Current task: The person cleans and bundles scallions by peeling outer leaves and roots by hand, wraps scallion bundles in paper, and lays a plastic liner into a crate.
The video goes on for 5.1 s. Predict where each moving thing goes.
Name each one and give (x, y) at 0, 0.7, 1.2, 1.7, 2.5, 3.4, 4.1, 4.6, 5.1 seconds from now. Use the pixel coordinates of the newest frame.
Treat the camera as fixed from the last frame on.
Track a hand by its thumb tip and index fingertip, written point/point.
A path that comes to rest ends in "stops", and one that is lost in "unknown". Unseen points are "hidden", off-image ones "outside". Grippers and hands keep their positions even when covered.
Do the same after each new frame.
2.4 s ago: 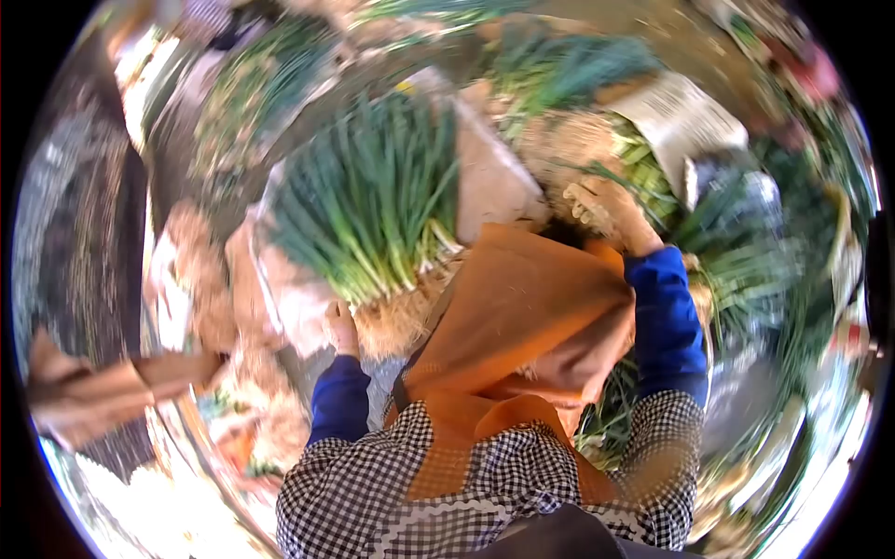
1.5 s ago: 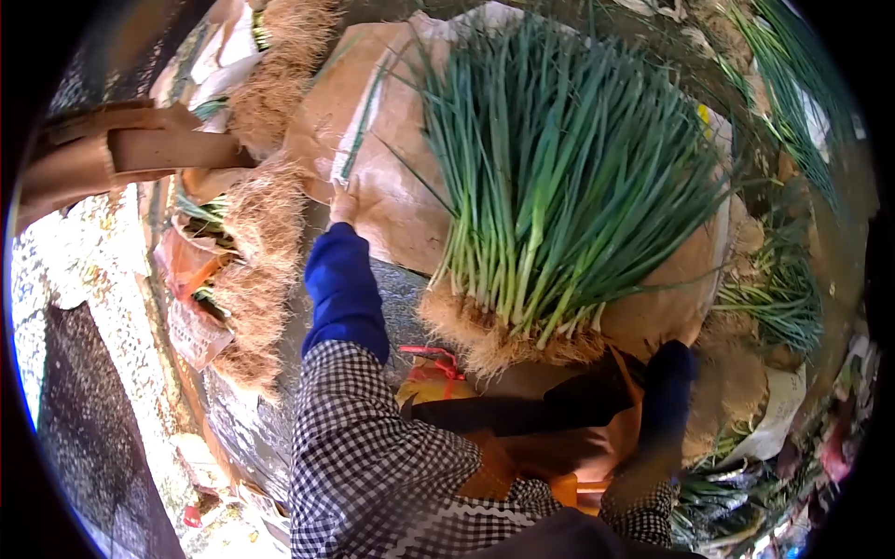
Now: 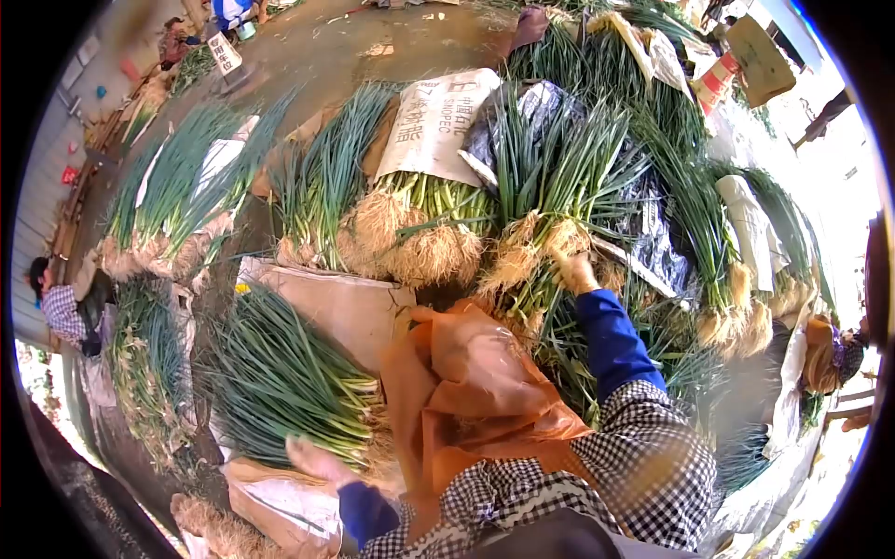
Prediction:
bunch of scallions: (576, 189) (594, 228) (593, 242) (596, 252) (604, 259) (580, 265) (605, 302) (605, 295) (609, 248)
left hand: (292, 442)/(288, 433) (596, 309)/(592, 304) (580, 325)/(561, 313) (575, 329)/(566, 315) (581, 330)/(571, 317) (574, 328)/(573, 329) (586, 343)/(589, 347) (582, 337)/(590, 342) (598, 301)/(600, 299)
right hand: (552, 253)/(553, 267) (594, 319)/(589, 317) (583, 277)/(591, 290) (602, 295)/(599, 303) (601, 321)/(600, 330) (621, 355)/(615, 362) (614, 353)/(606, 361) (599, 318)/(596, 320) (606, 286)/(602, 291)

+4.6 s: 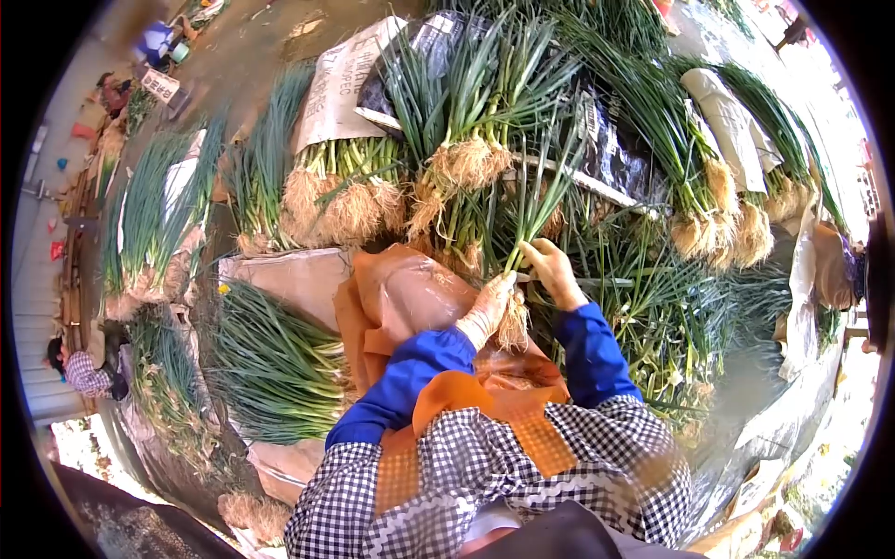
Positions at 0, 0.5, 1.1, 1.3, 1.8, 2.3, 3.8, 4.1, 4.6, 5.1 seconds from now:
bunch of scallions: (531, 224) (495, 174) (442, 168) (483, 189) (489, 195) (492, 200) (479, 206) (481, 197) (467, 192) (485, 203)
left hand: (512, 273)/(525, 277) (490, 236)/(497, 233) (467, 221)/(472, 223) (510, 248)/(517, 245) (516, 276)/(510, 258) (506, 286)/(501, 261) (486, 263)/(494, 262) (486, 261)/(494, 256) (485, 267)/(492, 258) (521, 286)/(516, 281)
right hand: (527, 250)/(528, 252) (531, 214)/(529, 220) (546, 209)/(548, 213) (530, 260)/(531, 256) (509, 225)/(509, 231) (505, 230)/(519, 238) (529, 267)/(533, 271) (510, 238)/(503, 247) (521, 232)/(539, 239) (524, 233)/(519, 241)

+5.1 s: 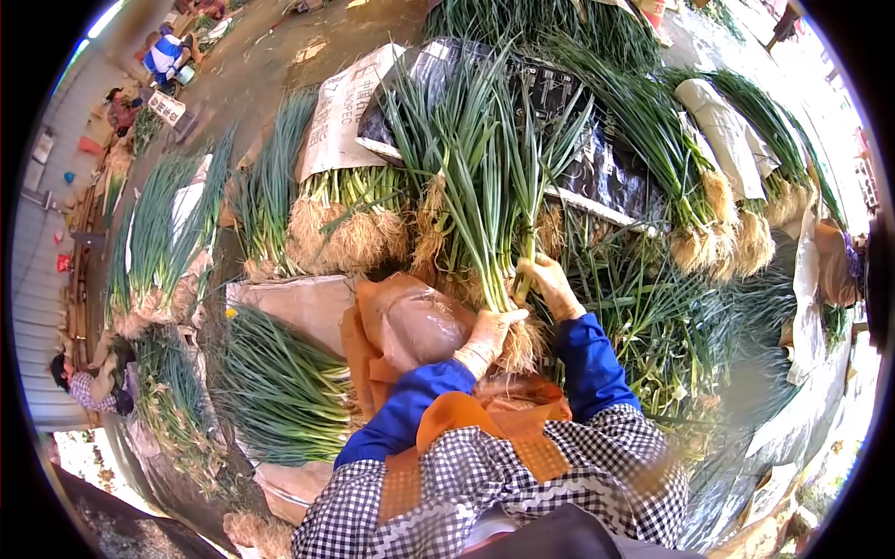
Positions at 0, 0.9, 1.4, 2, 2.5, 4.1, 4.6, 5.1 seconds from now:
bunch of scallions: (485, 231) (484, 221) (481, 218) (481, 230) (479, 226) (475, 217) (473, 216) (479, 223)
left hand: (523, 310)/(518, 306) (501, 288)/(502, 285) (495, 290)/(508, 290) (492, 291)/(506, 293) (489, 285)/(498, 287) (486, 283)/(495, 283) (475, 287)/(487, 284) (490, 290)/(496, 288)
right hand: (523, 259)/(519, 266) (550, 334)/(556, 334) (506, 256)/(493, 243) (530, 318)/(529, 323) (508, 279)/(505, 269) (604, 329)/(615, 330) (511, 271)/(499, 271) (495, 289)/(507, 290)

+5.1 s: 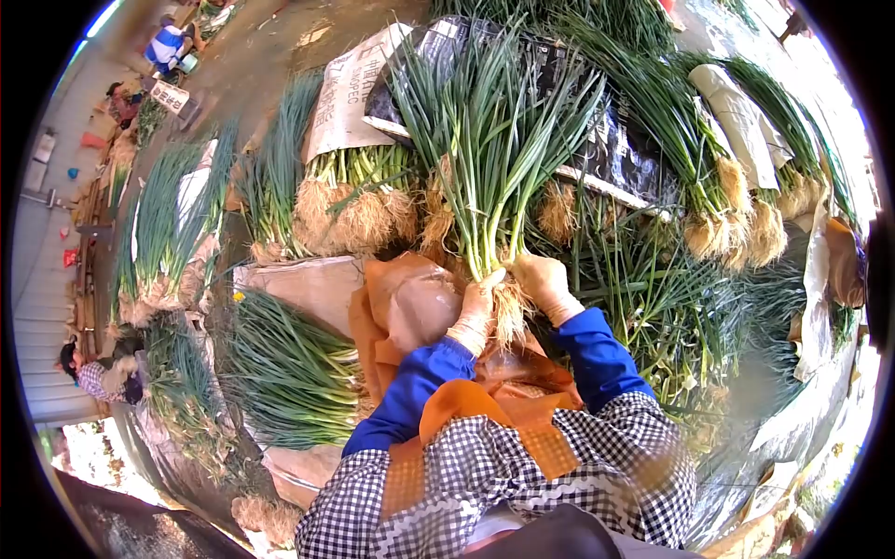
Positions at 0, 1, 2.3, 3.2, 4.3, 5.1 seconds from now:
left hand: (501, 271)/(507, 269) (488, 266)/(496, 260) (510, 286)/(506, 278) (494, 283)/(507, 272) (487, 291)/(498, 283) (514, 284)/(515, 280)
right hand: (506, 271)/(518, 271) (523, 234)/(531, 234) (499, 253)/(514, 266) (530, 320)/(543, 316) (555, 266)/(561, 266) (573, 285)/(570, 294)

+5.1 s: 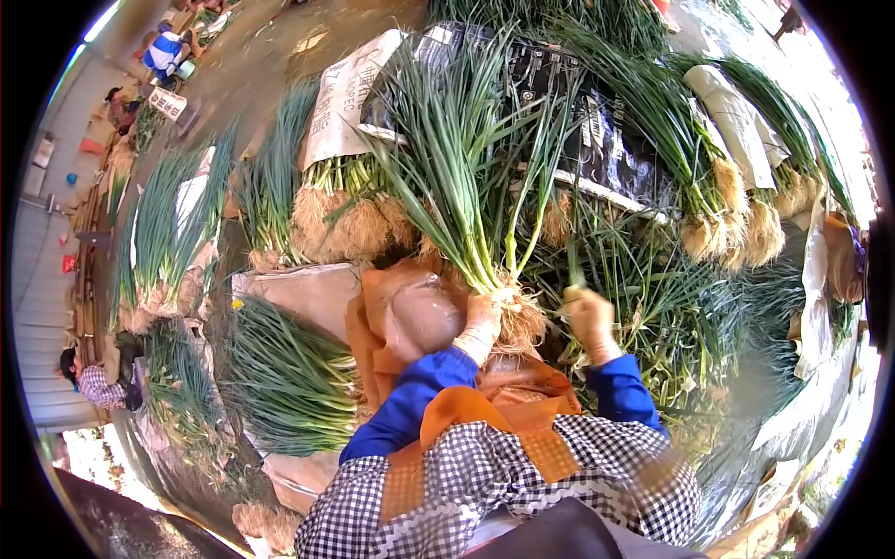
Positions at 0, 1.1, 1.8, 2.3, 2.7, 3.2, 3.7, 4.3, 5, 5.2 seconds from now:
bunch of scallions: (470, 217) (475, 219) (447, 204) (304, 201) (380, 220) (439, 235) (453, 237) (449, 231) (441, 243) (444, 239)
small scallion: hidden hidden hidden hidden (538, 163) (581, 256) (662, 328) stops
left hand: (511, 289)/(512, 285) (502, 298)/(508, 288) (461, 291)/(471, 280) (348, 254)/(358, 223) (433, 267)/(438, 252) (501, 286)/(507, 279) (497, 295)/(501, 286) (504, 292)/(506, 291) (493, 287)/(497, 284) (489, 289)/(496, 282)
right hand: (570, 289)/(567, 298) (511, 254)/(505, 257) (503, 218)/(493, 223) (455, 204)/(469, 209) (522, 209)/(525, 219) (539, 280)/(532, 281) (605, 314)/(608, 319) (549, 277)/(550, 281) (542, 297)/(539, 302) (617, 326)/(626, 323)

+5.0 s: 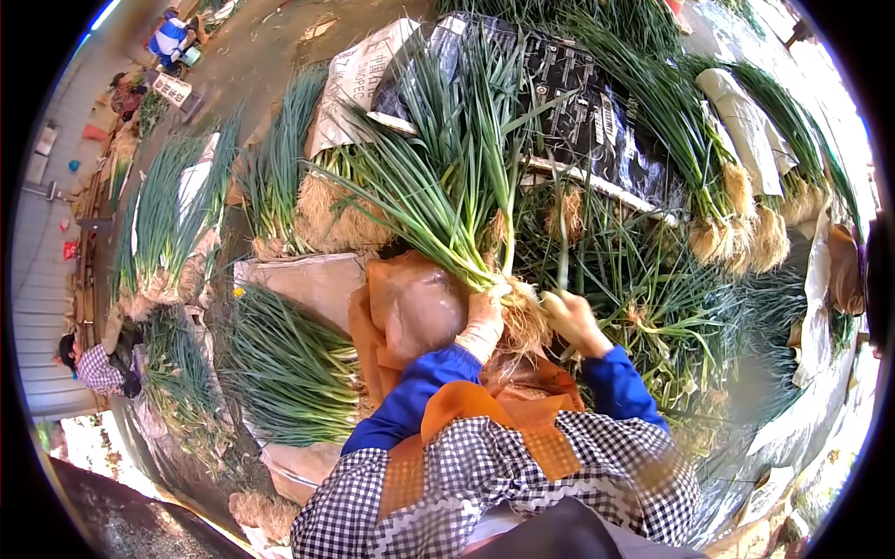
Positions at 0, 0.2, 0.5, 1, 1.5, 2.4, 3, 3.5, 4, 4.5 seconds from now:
bunch of scallions: (450, 235) (453, 231) (394, 213) (453, 241) (455, 245) (457, 253) (451, 232) (349, 221) (450, 247) (451, 257)
left hand: (501, 281)/(505, 278) (497, 283)/(504, 277) (420, 273)/(430, 247) (510, 285)/(512, 275) (517, 295)/(518, 286) (508, 300)/(513, 286) (460, 290)/(477, 271) (375, 266)/(387, 247) (494, 299)/(500, 284) (503, 290)/(511, 284)
right hand: (551, 293)/(547, 298) (623, 325)/(631, 322) (521, 222)/(528, 228) (514, 246)/(524, 256) (511, 245)/(503, 259) (538, 284)/(531, 291) (545, 290)/(556, 305) (466, 248)/(465, 252) (506, 250)/(505, 259) (557, 286)/(564, 299)

